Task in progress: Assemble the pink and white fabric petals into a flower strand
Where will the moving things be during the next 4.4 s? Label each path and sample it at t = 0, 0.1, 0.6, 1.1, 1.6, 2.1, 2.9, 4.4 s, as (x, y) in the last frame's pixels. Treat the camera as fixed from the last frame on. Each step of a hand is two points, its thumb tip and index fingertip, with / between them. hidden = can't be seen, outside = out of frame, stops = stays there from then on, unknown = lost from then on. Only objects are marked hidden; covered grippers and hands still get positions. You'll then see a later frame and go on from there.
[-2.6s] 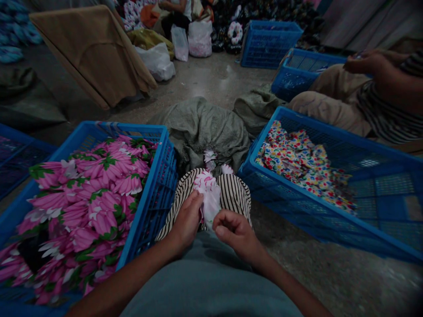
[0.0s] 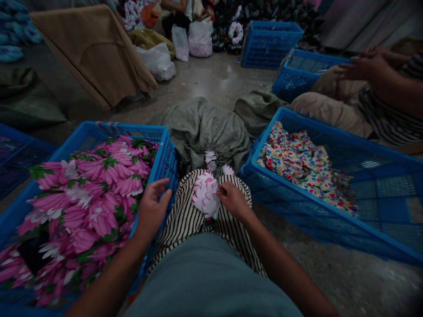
pink and white fabric petal piece: (206, 199) (207, 196) (210, 211) (209, 218) (213, 225) (212, 225) (211, 218) (212, 220)
small metal thread snips: hidden hidden hidden (227, 203) (230, 206) (232, 210) (231, 210) (242, 213)
right hand: (218, 193)/(220, 192) (220, 191)/(222, 193) (224, 194)/(225, 201) (230, 208)/(231, 207) (231, 202)/(233, 210) (234, 220)/(230, 206) (242, 214)/(233, 215) (245, 221)/(238, 225)

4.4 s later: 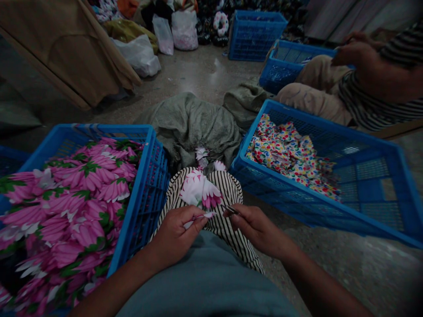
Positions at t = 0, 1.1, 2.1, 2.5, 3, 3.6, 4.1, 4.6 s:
small metal thread snips: (229, 210) (220, 220) (221, 213) (218, 204) (237, 191) hidden hidden (213, 204)
left hand: (206, 220)/(207, 224) (206, 228)/(213, 227) (195, 196)/(200, 190) (196, 196)/(202, 193) (203, 202)/(204, 196) (201, 200)/(199, 201) (202, 201)/(199, 200) (204, 202)/(203, 199)
right hand: (231, 218)/(224, 222) (228, 220)/(232, 235) (218, 221)/(216, 216) (217, 211)/(216, 211) (227, 191)/(227, 201) (211, 205)/(207, 214) (213, 204)/(211, 213) (215, 202)/(213, 215)

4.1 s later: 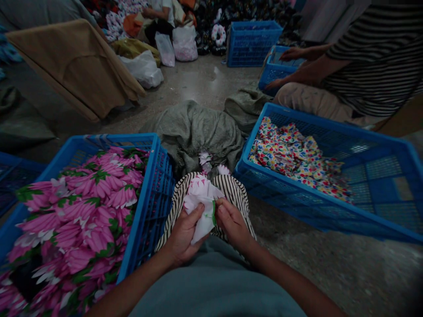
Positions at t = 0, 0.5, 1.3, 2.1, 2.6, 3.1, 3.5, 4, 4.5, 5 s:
pink and white fabric petal piece: (201, 218) (203, 218) (202, 220) (202, 214) (212, 204) (209, 216) (209, 219) (208, 222) (210, 223) (207, 221)
small metal thread snips: hidden (218, 207) (220, 205) (233, 196) (233, 200) (243, 192) (233, 203) (218, 205) (223, 214) (235, 204)
left hand: (207, 204)/(204, 203) (209, 206)/(208, 203) (208, 206)/(206, 203) (205, 218)/(207, 212) (196, 204)/(201, 191) (205, 200)/(203, 198) (209, 203)/(209, 200) (213, 207)/(214, 203) (217, 215)/(217, 220) (212, 211)/(213, 213)
right hand: (218, 207)/(216, 217) (219, 205)/(219, 218) (227, 200)/(222, 216) (233, 195)/(229, 205) (222, 206)/(223, 207) (231, 197)/(232, 198) (222, 208)/(223, 211) (229, 209)/(222, 214) (229, 213)/(227, 228) (238, 201)/(226, 215)

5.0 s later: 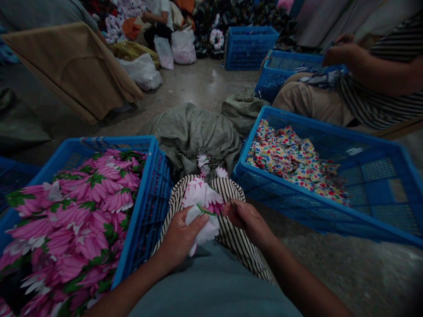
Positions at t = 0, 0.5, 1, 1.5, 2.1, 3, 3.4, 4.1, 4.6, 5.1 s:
pink and white fabric petal piece: (204, 226) (206, 229) (207, 224) (200, 218) (201, 215) (206, 219) (205, 216) (200, 220) hidden hidden
small metal thread snips: (233, 208) (216, 211) (231, 201) hidden hidden (219, 203) (221, 207) (235, 201) (245, 196) (238, 196)
left hand: (209, 215)/(210, 218) (210, 212)/(212, 207) (207, 208)/(208, 201) (193, 197)/(202, 202) (199, 202)/(206, 199) (204, 212)/(206, 208) (200, 216)/(208, 218) (190, 196)/(207, 216) (61, 182)/(59, 180) (174, 214)/(178, 202)
right hand: (235, 205)/(224, 219) (220, 216)/(215, 224) (232, 201)/(220, 206) (201, 230)/(203, 217) (202, 219)/(206, 220) (208, 208)/(210, 210) (209, 211)/(211, 214) (206, 214)/(207, 219) (238, 197)/(239, 202) (233, 198)/(235, 205)

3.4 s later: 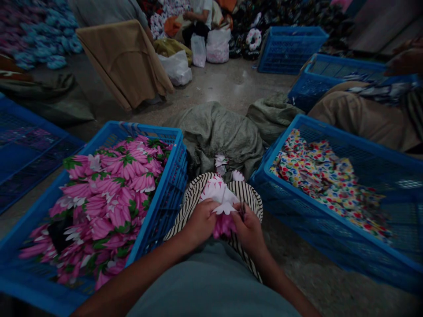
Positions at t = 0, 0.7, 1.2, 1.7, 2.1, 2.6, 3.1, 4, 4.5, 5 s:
pink and white fabric petal piece: hidden (216, 192) (216, 192) (216, 192) (223, 198) (248, 216) (239, 213) (245, 236) (245, 231) (249, 236)
small metal thread snips: (242, 210) (258, 208) (269, 206) (261, 204) (265, 209) (259, 205) (267, 202) (256, 203) (241, 212) (253, 210)
left hand: (219, 214)/(227, 218) (215, 192)/(232, 216) (111, 156)/(109, 155) (193, 206)/(199, 195) (213, 202)/(217, 204) (230, 204)/(232, 202) (228, 197)/(225, 202) (240, 222)/(234, 226) (239, 217)/(234, 219) (240, 218)/(235, 221)
right hand: (230, 212)/(231, 215) (228, 214)/(227, 218) (260, 205)/(260, 211) (255, 205)/(256, 212) (256, 207)/(254, 215) (245, 205)/(245, 212) (256, 201)/(256, 216) (246, 206)/(246, 215) (246, 218)/(245, 230) (261, 207)/(252, 224)

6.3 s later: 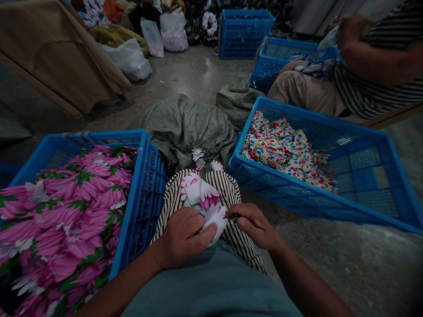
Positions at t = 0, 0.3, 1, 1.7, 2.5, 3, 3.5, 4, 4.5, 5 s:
pink and white fabric petal piece: (213, 221) (216, 222) (206, 215) (211, 213) (203, 204) (193, 212) (121, 205) (25, 194) stops
pink and white fabric petal piece: (209, 195) (209, 195) (209, 195) (209, 195) (209, 195) (209, 195) (209, 195) (209, 195) (215, 193) (215, 206)
small metal thread snips: (230, 217) (229, 212) (228, 201) (225, 198) (223, 198) (227, 193) (230, 188) (242, 193) (233, 188) (228, 194)
left hand: (205, 232)/(216, 231) (206, 234)/(218, 233) (208, 199)/(211, 195) (213, 211)/(212, 214) (204, 201)/(206, 196) (178, 189)/(194, 199) (128, 188)/(121, 182) (201, 193)/(201, 191) (207, 192)/(209, 192) (213, 193)/(209, 183)

